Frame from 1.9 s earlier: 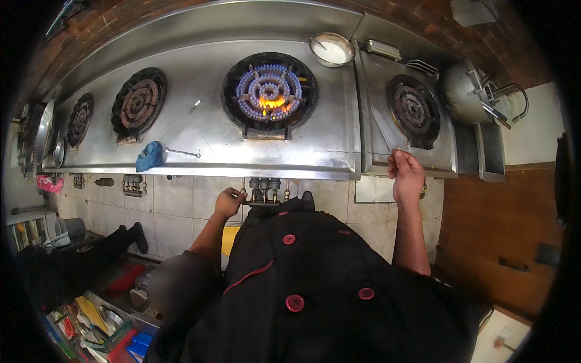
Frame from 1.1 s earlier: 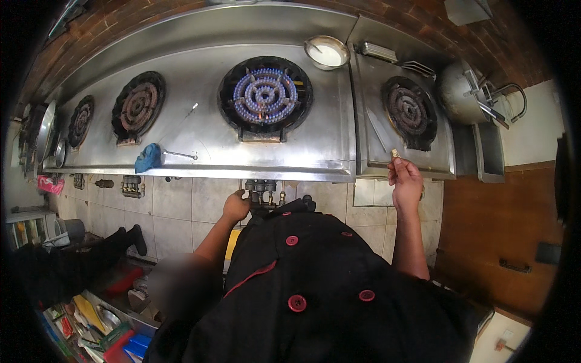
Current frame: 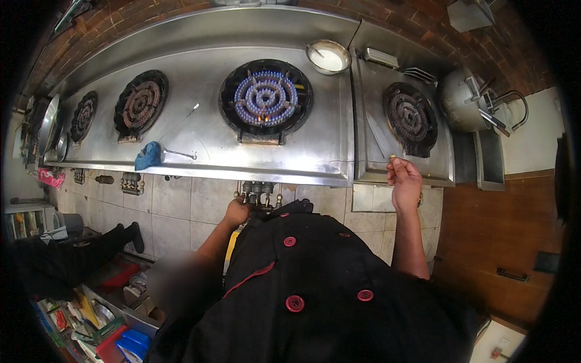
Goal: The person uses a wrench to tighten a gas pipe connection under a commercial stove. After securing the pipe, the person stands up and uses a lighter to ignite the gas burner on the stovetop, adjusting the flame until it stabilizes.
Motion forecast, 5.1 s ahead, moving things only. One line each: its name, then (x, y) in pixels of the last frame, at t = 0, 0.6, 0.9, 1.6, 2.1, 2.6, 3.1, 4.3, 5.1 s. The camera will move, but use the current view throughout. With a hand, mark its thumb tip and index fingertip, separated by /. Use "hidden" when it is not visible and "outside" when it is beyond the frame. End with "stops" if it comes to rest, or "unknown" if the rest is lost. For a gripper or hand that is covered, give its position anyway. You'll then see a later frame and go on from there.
thin metal wire rod: (360, 162) (361, 161) (362, 162) (363, 162) (363, 163) (366, 163) (377, 164) (386, 165) (386, 162)
left hand: (248, 206)/(245, 199) (249, 205)/(245, 196) (251, 206)/(246, 198) (250, 205)/(243, 196) (251, 205)/(244, 197) (255, 208)/(247, 195) (275, 207)/(263, 196) (284, 204)/(268, 194) (286, 204)/(263, 196)
right hand: (399, 160)/(393, 160) (400, 160)/(395, 160) (401, 162)/(396, 162) (400, 161)/(395, 162) (400, 163)/(395, 162) (403, 163)/(398, 163) (413, 163)/(407, 163) (419, 163)/(413, 163) (417, 159)/(411, 160)

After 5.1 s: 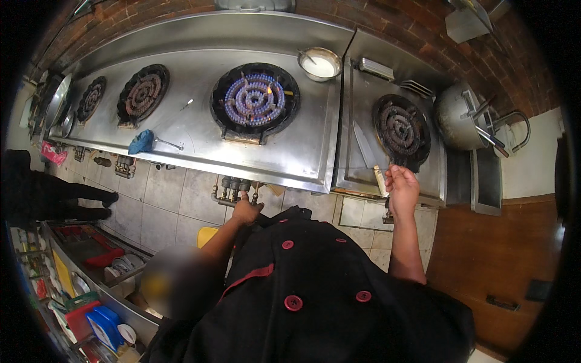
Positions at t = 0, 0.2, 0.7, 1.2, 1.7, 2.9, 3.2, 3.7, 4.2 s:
left hand: (262, 204)/(242, 195) (262, 203)/(243, 192) (260, 204)/(241, 193) (259, 202)/(238, 191) (257, 202)/(238, 191) (252, 200)/(231, 190) stops

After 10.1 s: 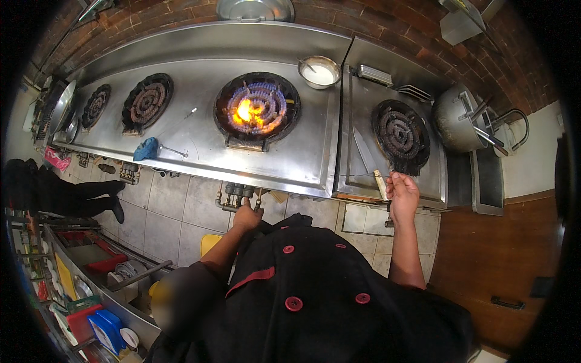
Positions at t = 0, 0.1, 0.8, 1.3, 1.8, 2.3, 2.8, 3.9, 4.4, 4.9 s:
thin metal wire rod: (362, 175) (362, 175) (361, 178) (340, 179) (309, 167) (278, 179) (274, 183) (304, 119) (310, 106) (317, 113)
left hand: (260, 210)/(244, 199) (260, 210)/(243, 199) (251, 212)/(236, 200) (209, 247)/(200, 245) (204, 223)/(202, 222) (187, 237)/(188, 234) (191, 216)/(192, 212) (192, 227)/(192, 232) (208, 251)/(206, 252) (205, 237)/(205, 238)
right hand: (396, 174)/(391, 175) (396, 174)/(391, 175) (394, 177)/(389, 177) (371, 177)/(367, 178) (344, 166)/(341, 168) (306, 182)/(305, 183) (298, 190)/(297, 190) (331, 121)/(329, 120) (337, 106)/(336, 105) (346, 117)/(344, 116)

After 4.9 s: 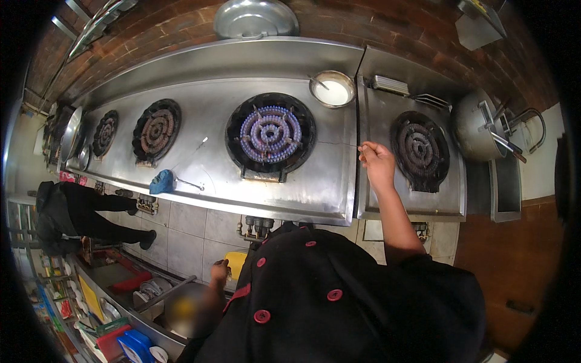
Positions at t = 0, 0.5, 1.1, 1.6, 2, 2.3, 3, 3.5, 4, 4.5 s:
thin metal wire rod: (334, 143) (333, 155) (332, 161) (336, 163) (338, 162) (336, 163) (305, 173) (321, 208) (343, 272) (345, 275)
left hand: (228, 262)/(229, 262) (230, 265)/(231, 268) (233, 271)/(233, 272) (233, 268)/(235, 269) (235, 268)/(236, 269) (234, 269)/(236, 269) (212, 255)/(212, 259) (198, 250)/(198, 246) (197, 237)/(197, 233) (197, 250)/(198, 246)
right hand: (365, 147)/(363, 144) (366, 156)/(363, 154) (364, 158)/(361, 157) (373, 159)/(370, 157) (376, 159)/(373, 159) (373, 160)/(369, 158) (338, 172)/(336, 171) (349, 210)/(346, 209) (359, 287)/(358, 288) (351, 295)/(348, 296)

